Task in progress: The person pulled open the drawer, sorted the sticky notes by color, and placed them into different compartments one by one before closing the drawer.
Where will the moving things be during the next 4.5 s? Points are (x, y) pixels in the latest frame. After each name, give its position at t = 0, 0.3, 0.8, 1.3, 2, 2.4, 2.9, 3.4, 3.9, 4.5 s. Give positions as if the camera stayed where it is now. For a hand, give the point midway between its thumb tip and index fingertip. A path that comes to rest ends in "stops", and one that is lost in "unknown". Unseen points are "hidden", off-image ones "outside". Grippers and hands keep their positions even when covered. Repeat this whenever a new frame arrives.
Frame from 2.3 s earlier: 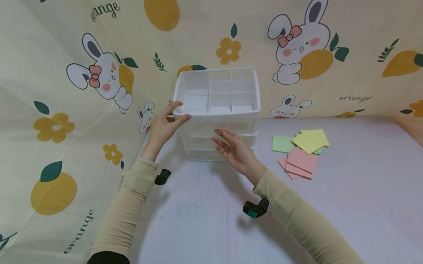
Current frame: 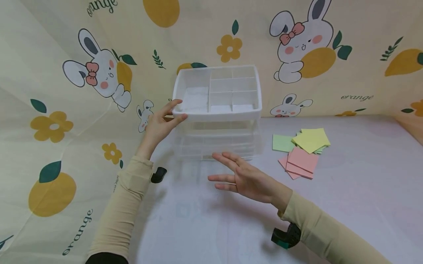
right hand: (229, 158) (231, 165) (230, 172) (253, 158) (298, 132) (308, 136) (312, 148) (316, 158) (318, 158) (322, 148)

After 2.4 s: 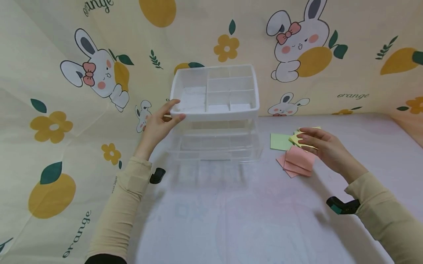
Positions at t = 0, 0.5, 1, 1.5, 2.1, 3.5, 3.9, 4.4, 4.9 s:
pink sticky note pad: (300, 157) (300, 157) (299, 157) (302, 158) (305, 152) (256, 113) (226, 117) (203, 130) (193, 140)
right hand: (305, 134) (309, 146) (313, 156) (315, 156) (318, 146) (278, 104) (245, 109) (218, 119) (207, 129)

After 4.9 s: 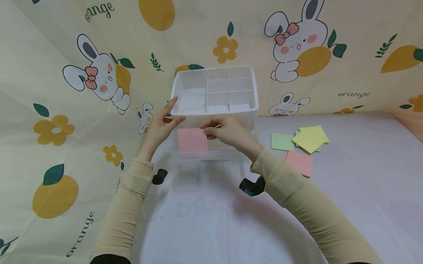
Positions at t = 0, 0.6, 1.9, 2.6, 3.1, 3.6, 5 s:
right hand: (206, 130) (206, 132) (213, 126) (256, 111) (286, 119) (299, 139) (310, 164)

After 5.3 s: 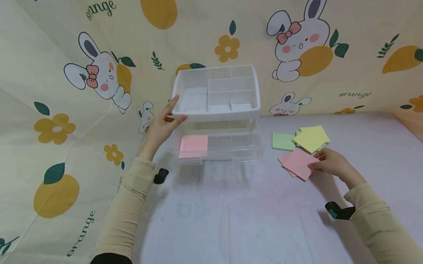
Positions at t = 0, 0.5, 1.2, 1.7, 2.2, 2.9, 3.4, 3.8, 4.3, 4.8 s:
pink sticky note pad: (301, 164) (300, 163) (307, 137) (292, 111) (251, 117) (225, 137) (222, 142) stops
right hand: (314, 162) (313, 157) (324, 133) (316, 105) (269, 107) (237, 124) (236, 130) (236, 130) (244, 125) (282, 119)

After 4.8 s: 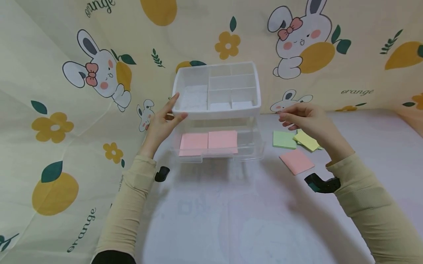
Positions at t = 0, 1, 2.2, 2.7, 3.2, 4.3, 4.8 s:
pink sticky note pad: (297, 161) (297, 161) (297, 161) (297, 160) (298, 149) (264, 111) (241, 125)
right hand: (283, 116) (302, 147) (304, 154) (304, 147) (308, 137) (284, 99) (258, 112)

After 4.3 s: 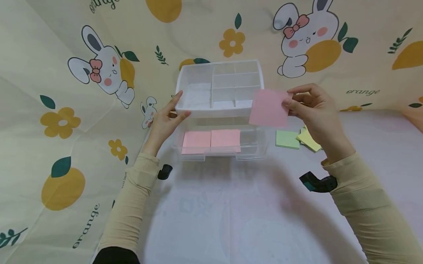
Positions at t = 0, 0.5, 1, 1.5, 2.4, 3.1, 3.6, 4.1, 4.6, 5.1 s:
clear plastic drawer: (221, 142) (221, 142) (221, 142) (221, 142) (221, 142) (220, 141) (220, 137) (221, 126) stops
pink sticky note pad: (270, 109) (246, 122) (241, 135) stops
right hand: (289, 97) (262, 111) (256, 122) (255, 122) (244, 152) (227, 158) (226, 147) (227, 131) (226, 126) (227, 137)

